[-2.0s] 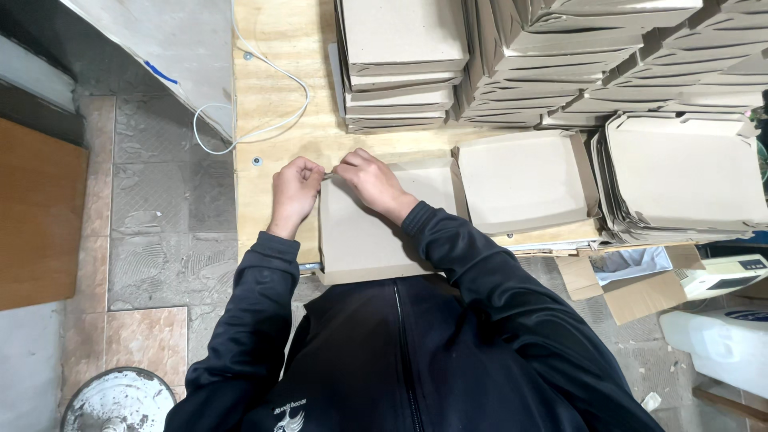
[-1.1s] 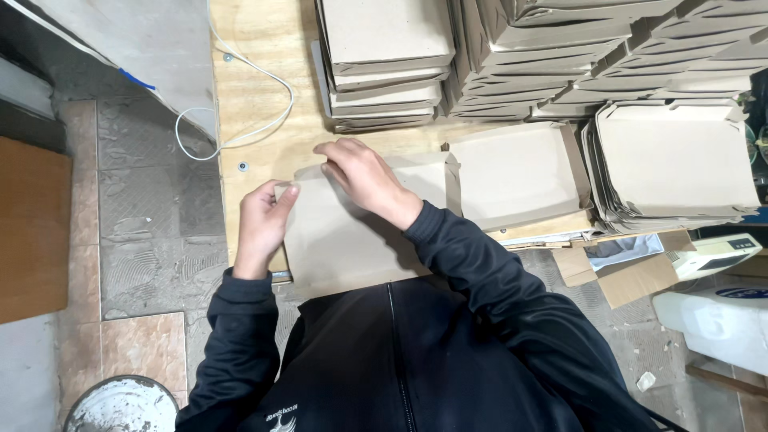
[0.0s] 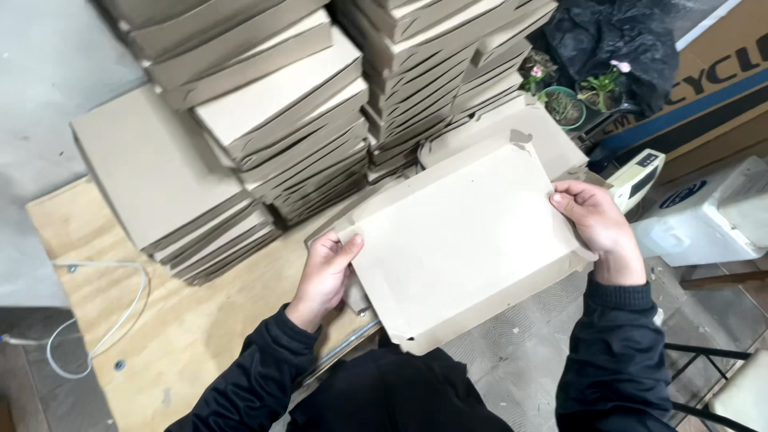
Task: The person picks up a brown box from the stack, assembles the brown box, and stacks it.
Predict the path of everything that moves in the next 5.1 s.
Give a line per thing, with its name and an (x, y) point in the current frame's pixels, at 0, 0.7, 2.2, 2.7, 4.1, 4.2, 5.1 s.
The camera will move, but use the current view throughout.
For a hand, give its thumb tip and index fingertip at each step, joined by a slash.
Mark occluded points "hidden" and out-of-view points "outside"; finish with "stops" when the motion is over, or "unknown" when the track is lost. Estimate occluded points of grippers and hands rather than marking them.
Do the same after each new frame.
brown cardboard box tray: (462, 246) (491, 169) (509, 157) stops
brown cardboard box tray: (348, 222) (348, 222) (309, 283) (305, 285) (307, 291) (297, 296) (300, 349)
left hand: (359, 236)/(362, 232) (440, 169)/(416, 173) (278, 301)/(271, 297) (279, 288)/(264, 286) (336, 219)/(339, 220) (330, 220)/(333, 225) (245, 275)/(229, 257)
right hand: (552, 193)/(544, 188) (551, 144)/(551, 133) (364, 312)/(362, 310) (372, 221)/(368, 220) (368, 211)/(364, 210) (375, 231)/(372, 222) (373, 200)/(354, 187)

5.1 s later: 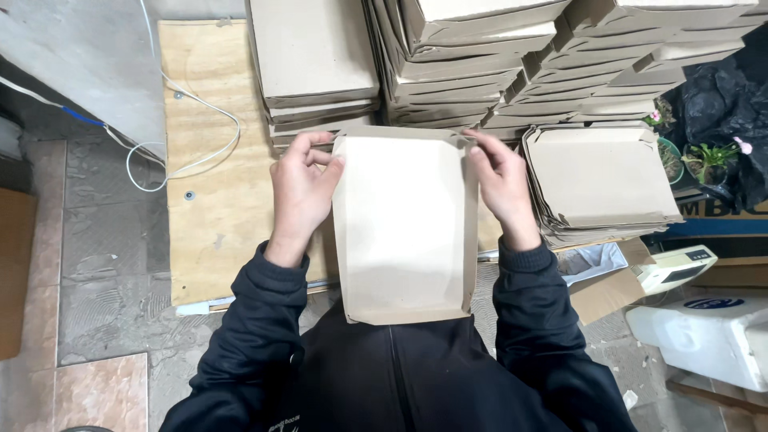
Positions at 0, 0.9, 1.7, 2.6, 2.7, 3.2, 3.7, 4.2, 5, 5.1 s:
brown cardboard box tray: (404, 226) (420, 239) (417, 240) (415, 239) (414, 240) (411, 225) (394, 215) (402, 231) (408, 237) (411, 237)
left hand: (337, 161)/(332, 138) (429, 168)/(429, 166) (430, 172)/(428, 171) (429, 173)/(427, 173) (429, 173)/(428, 173) (405, 147)/(411, 143) (307, 180)/(294, 169) (332, 204)/(326, 193) (442, 182)/(442, 181) (441, 182)/(442, 182)
right hand: (478, 148)/(467, 128) (446, 168)/(438, 162) (444, 166)/(436, 164) (447, 164)/(440, 167) (449, 164)/(442, 167) (472, 258)/(471, 213) (487, 166)/(471, 162) (461, 175)/(454, 180) stops

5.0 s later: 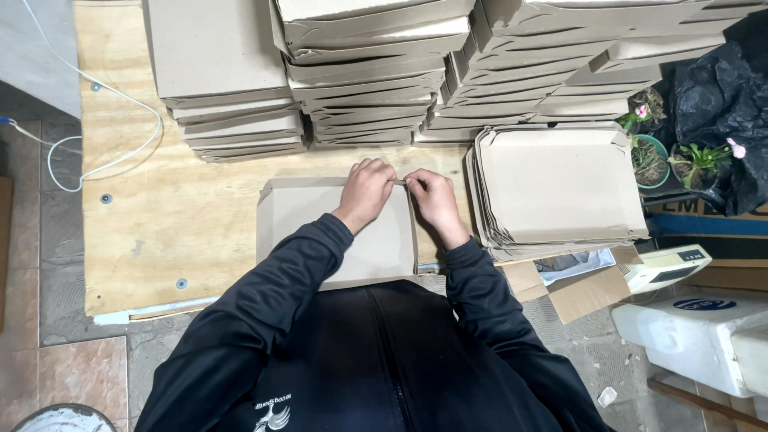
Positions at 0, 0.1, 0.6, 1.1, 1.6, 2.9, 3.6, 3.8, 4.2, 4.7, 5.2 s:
brown cardboard box tray: (354, 240) (357, 240) (356, 237) (338, 223) (357, 223) (363, 258) (339, 252) (326, 241) (393, 228) (546, 205) (536, 188)
left hand: (392, 182)/(393, 181) (392, 182)/(392, 182) (394, 181)/(391, 181) (353, 154)/(354, 148) (283, 160)/(272, 142) (371, 181)/(372, 177) (347, 158)/(348, 154) (312, 148)/(313, 145) (296, 155)/(290, 138) (472, 174)/(460, 155) (476, 169)/(463, 157)
right hand: (408, 178)/(402, 179) (407, 178)/(402, 180) (421, 178)/(416, 181) (436, 205)/(419, 191) (435, 139)/(428, 122) (389, 177)/(381, 175) (395, 290)/(393, 247) (394, 315)/(389, 262) (509, 237)/(507, 225) (632, 154)/(647, 144) (592, 149)/(606, 134)

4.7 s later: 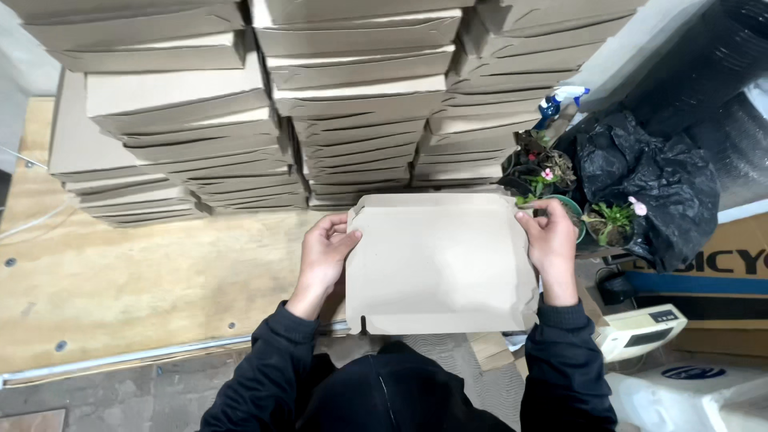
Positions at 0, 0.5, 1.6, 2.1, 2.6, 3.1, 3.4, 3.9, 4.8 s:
brown cardboard box tray: (439, 264) (443, 248) (438, 238) (442, 240) (440, 242) stops
brown cardboard box lid: (79, 138) (79, 138) (79, 138) (79, 138) (79, 138) (79, 138) (79, 138) (127, 118) (2, 138)
brown cardboard box base: hidden hidden hidden hidden hidden hidden hidden (160, 171) (50, 142)
left hand: (360, 235)/(351, 217) (379, 230)/(369, 220) (381, 260)/(360, 238) (386, 278)/(383, 262) (389, 285)/(384, 274) (296, 271)/(296, 263) (82, 219)/(86, 212) (114, 164)/(124, 169) outside
right hand: (521, 215)/(533, 205) (496, 211)/(509, 197) (492, 271)/(495, 237) (473, 291)/(468, 290) (470, 302)/(462, 289) (405, 305)/(397, 293) (253, 323)/(250, 312) (202, 334)/(202, 323) (241, 325)/(244, 319)

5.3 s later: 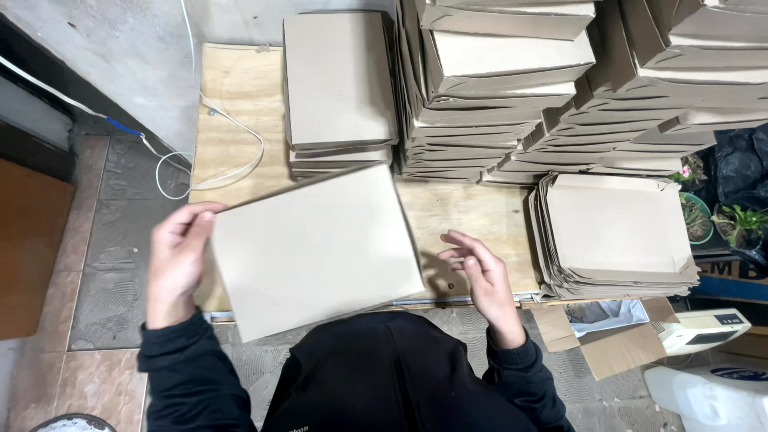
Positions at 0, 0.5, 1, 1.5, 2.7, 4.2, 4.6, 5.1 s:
brown cardboard box lid: (317, 252) (387, 245) (379, 242) (379, 242) (524, 256) (475, 247) stops
brown cardboard box base: (317, 254) (387, 248) (380, 245) (379, 246) (368, 241) (330, 243) stops
left hand: (207, 209)/(214, 202) (319, 195)/(322, 189) (315, 232)/(312, 222) (334, 262)/(314, 247) (422, 250)/(434, 234) (312, 274)/(309, 255) (378, 210)/(382, 195) (378, 197)/(380, 198)
right hand: (456, 260)/(444, 240) (455, 257)/(462, 233) (446, 259)/(446, 247) (439, 262)/(449, 251) (668, 289)/(623, 297) (539, 280)/(547, 263) (479, 236)/(477, 230) (389, 193)/(386, 191)

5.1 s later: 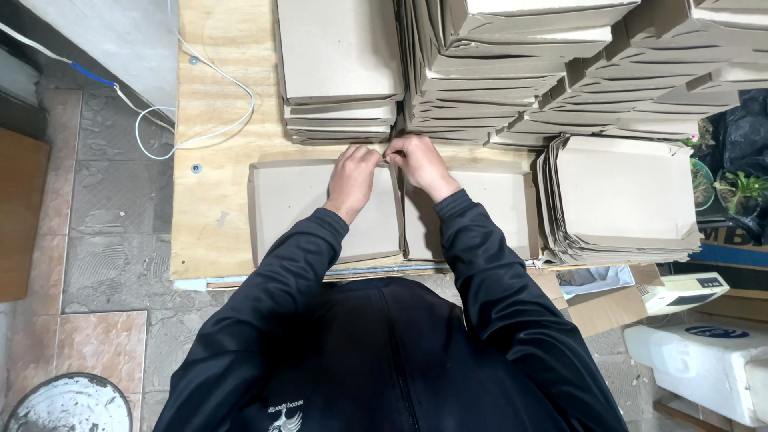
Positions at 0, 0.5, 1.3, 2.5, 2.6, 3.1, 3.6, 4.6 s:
brown cardboard box base: (322, 209) (321, 209) (321, 208) (321, 218) (320, 217) (320, 218) (318, 217) (304, 220)
left hand: (376, 162)/(378, 162) (378, 163)/(378, 161) (369, 159)/(377, 154) (247, 189)/(247, 185) (250, 188)/(249, 187) (250, 188)/(248, 187) (248, 190)/(246, 188) (228, 141)/(230, 130)
right hand: (388, 157)/(385, 156) (388, 156)/(387, 156) (400, 156)/(398, 155) (257, 168)/(254, 175) (257, 167)/(253, 176) (262, 166)/(257, 176) (254, 164)/(253, 172) (357, 129)/(345, 115)

